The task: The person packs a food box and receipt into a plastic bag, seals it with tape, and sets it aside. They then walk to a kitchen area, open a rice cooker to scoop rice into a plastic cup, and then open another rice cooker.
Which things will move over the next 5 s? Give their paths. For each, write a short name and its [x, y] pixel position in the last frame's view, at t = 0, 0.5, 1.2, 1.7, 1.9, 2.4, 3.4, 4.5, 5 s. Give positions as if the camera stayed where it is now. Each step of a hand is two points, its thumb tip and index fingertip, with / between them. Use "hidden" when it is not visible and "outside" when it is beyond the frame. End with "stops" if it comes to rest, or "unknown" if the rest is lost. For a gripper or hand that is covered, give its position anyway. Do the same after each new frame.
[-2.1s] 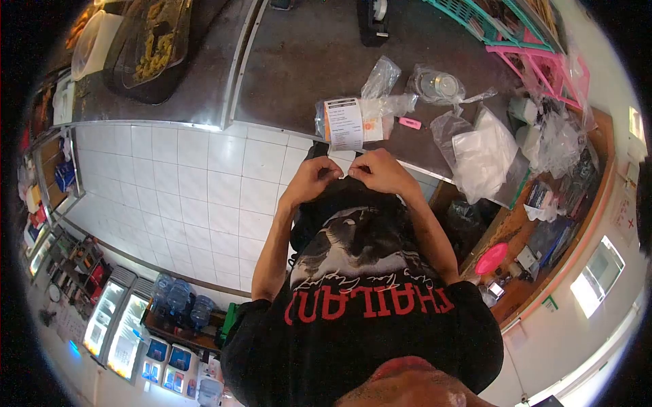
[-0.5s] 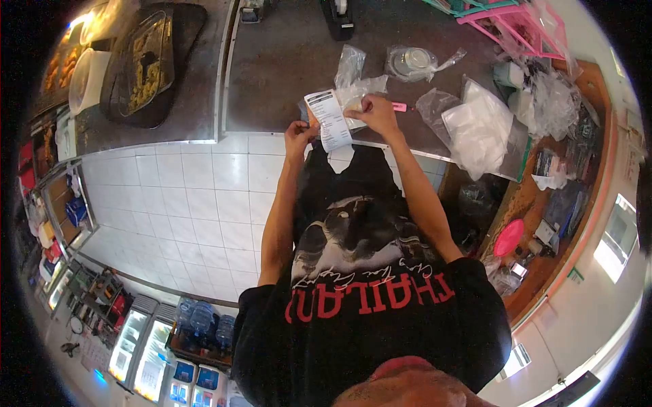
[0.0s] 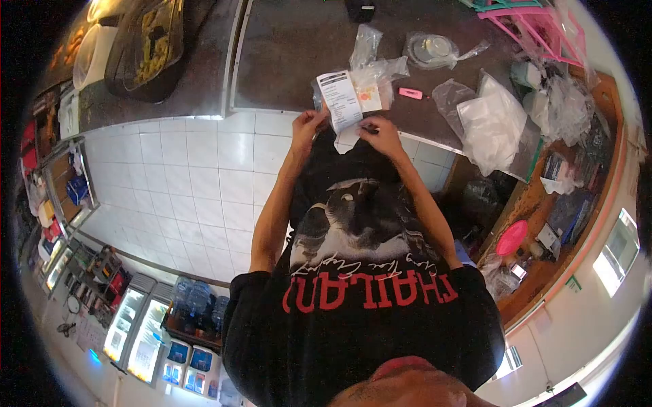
food box in clear plastic bag with receipt: [349, 99] [350, 97] [352, 97] [352, 94] [352, 94] [352, 94] [352, 94] [405, 79] [410, 80]
lidded cup in clear plastic bag: [433, 50] [433, 50] [433, 50] [433, 50] [433, 50] [433, 52] [434, 50] [423, 60] hidden
left hand: [323, 113]/[322, 116] [317, 112]/[323, 115] [336, 299]/[369, 291] [346, 343]/[357, 361] [386, 351]/[388, 360] [446, 72]/[446, 60] [447, 67]/[448, 56] [433, 58]/[433, 39] [435, 62]/[435, 47]
right hand: [357, 132]/[362, 122] [355, 128]/[357, 126] [353, 131]/[352, 126] [364, 137]/[367, 128] [419, 116]/[424, 110] [466, 54]/[467, 50] [475, 63]/[475, 59] [450, 64]/[452, 59] [439, 65]/[441, 59]

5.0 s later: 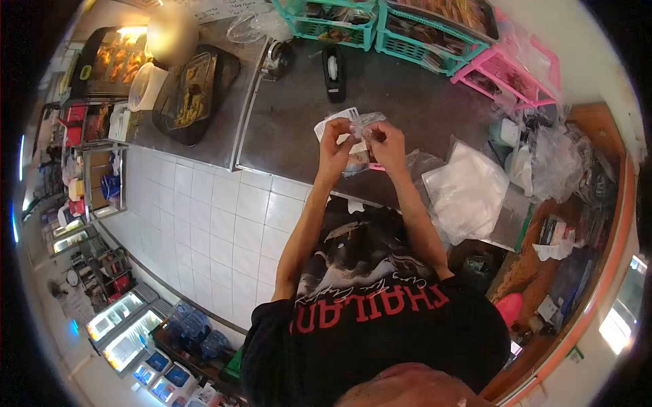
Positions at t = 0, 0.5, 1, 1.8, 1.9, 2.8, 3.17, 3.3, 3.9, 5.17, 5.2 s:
food box in clear plastic bag with receipt: [356, 153] [340, 143] [347, 145] [350, 155] [350, 155] [351, 152] [343, 140] [347, 138] stops
lidded cup in clear plastic bag: hidden hidden hidden [372, 126] [373, 127] [373, 137] [384, 136] [387, 135] [392, 139] [388, 135] [388, 136]
left hand: [352, 135]/[350, 122] [364, 142]/[365, 136] [354, 144]/[347, 127] [347, 130]/[349, 127] [346, 131]/[349, 129] [345, 132]/[349, 125] [388, 137]/[394, 126] [388, 130]/[388, 123] [398, 138]/[400, 139] [381, 144]/[383, 142] [381, 146]/[383, 144]
right hand: [364, 136]/[367, 131] [358, 133]/[359, 131] [362, 133]/[365, 132] [353, 140]/[355, 135] [354, 141]/[355, 137] [371, 128]/[370, 120] [387, 137]/[385, 133] [394, 135]/[393, 132] [403, 128]/[406, 118] [404, 122]/[405, 116] [403, 122]/[404, 116]

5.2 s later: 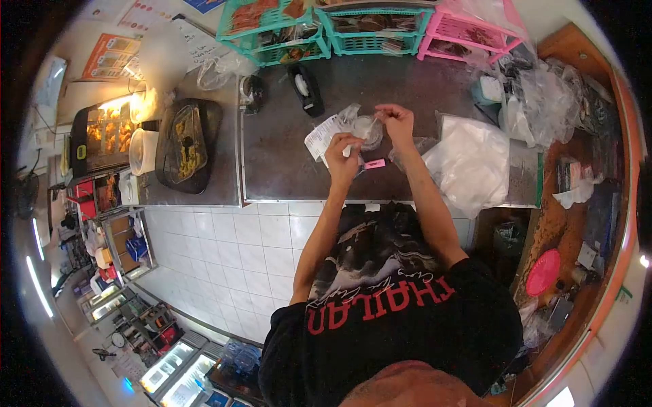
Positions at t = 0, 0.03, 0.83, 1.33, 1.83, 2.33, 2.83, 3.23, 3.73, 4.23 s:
left hand: [360, 143]/[361, 140] [360, 145]/[361, 143] [366, 130]/[370, 125] [371, 130]/[364, 118] [365, 143]/[353, 115] [368, 137]/[361, 120] [366, 134]/[368, 131] [363, 130]/[364, 124] [362, 135]/[364, 129] [360, 132]/[361, 130]
right hand: [378, 114]/[377, 109] [378, 115]/[377, 109] [366, 119]/[366, 110] [367, 120]/[367, 115] [370, 124]/[368, 115] [372, 126]/[372, 122] [368, 121]/[370, 116] [367, 131]/[367, 124] [362, 132]/[361, 121] [372, 121]/[369, 116]

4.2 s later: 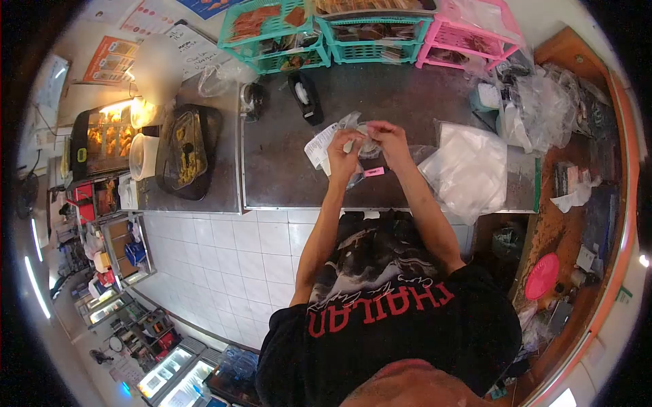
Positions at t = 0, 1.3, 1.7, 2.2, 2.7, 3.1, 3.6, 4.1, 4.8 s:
food box in clear plastic bag with receipt: [329, 153] [353, 159] [524, 214] [570, 238] [575, 221] stops
lidded cup in clear plastic bag: [368, 146] hidden [558, 253] [574, 264] [577, 243] [573, 239] [573, 240] [568, 239] [564, 240]
left hand: [360, 141]/[361, 139] [275, 202]/[278, 197] [318, 190]/[321, 187] [379, 190]/[378, 187] [396, 189]/[392, 186] [393, 201]/[390, 196] [360, 236]/[356, 231] [371, 241]/[366, 236] [400, 226]/[396, 220]
right hand: [372, 130]/[369, 125] [400, 158]/[411, 155] [585, 249]/[588, 248] [589, 254]/[587, 257] [593, 237]/[593, 238] [589, 230]/[590, 232] [585, 233]/[588, 232] [569, 250]/[570, 255] [568, 239]/[566, 236]

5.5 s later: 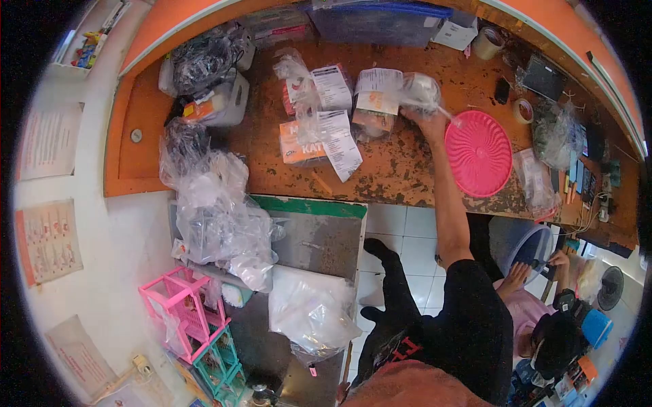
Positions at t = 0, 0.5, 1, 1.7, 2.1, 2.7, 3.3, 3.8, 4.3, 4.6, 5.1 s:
left hand: [349, 377]/[346, 373] [353, 380]/[350, 376] [377, 386]/[379, 381] [418, 401]/[418, 398] outside outside outside outside outside outside outside
right hand: [405, 112]/[421, 93] [403, 116]/[422, 95] [393, 305]/[388, 302] [364, 398]/[362, 396] outside outside outside outside outside outside outside

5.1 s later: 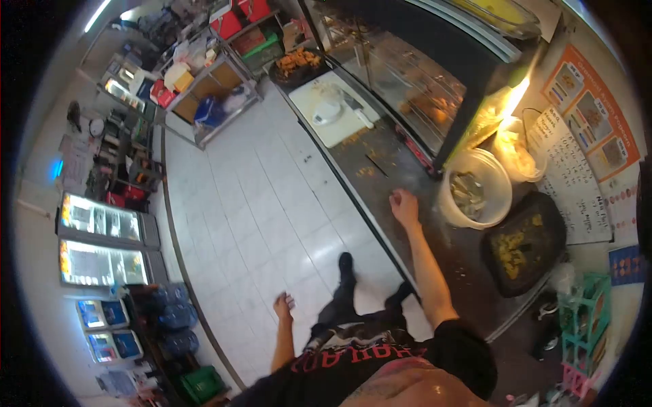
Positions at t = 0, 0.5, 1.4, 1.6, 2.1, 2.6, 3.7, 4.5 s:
left hand: [285, 295]/[288, 293] [267, 276]/[271, 276] [284, 253]/[287, 254] [259, 290]/[262, 290] [218, 254]/[221, 253] [153, 200]/[156, 201] [135, 155]/[136, 156] [150, 94]/[151, 95]
right hand: [395, 199]/[398, 195] [388, 183]/[390, 180] [362, 240]/[361, 234] [290, 205]/[289, 202] [268, 194]/[271, 196] [192, 143]/[193, 142] [148, 121]/[151, 121] [171, 99]/[171, 100]

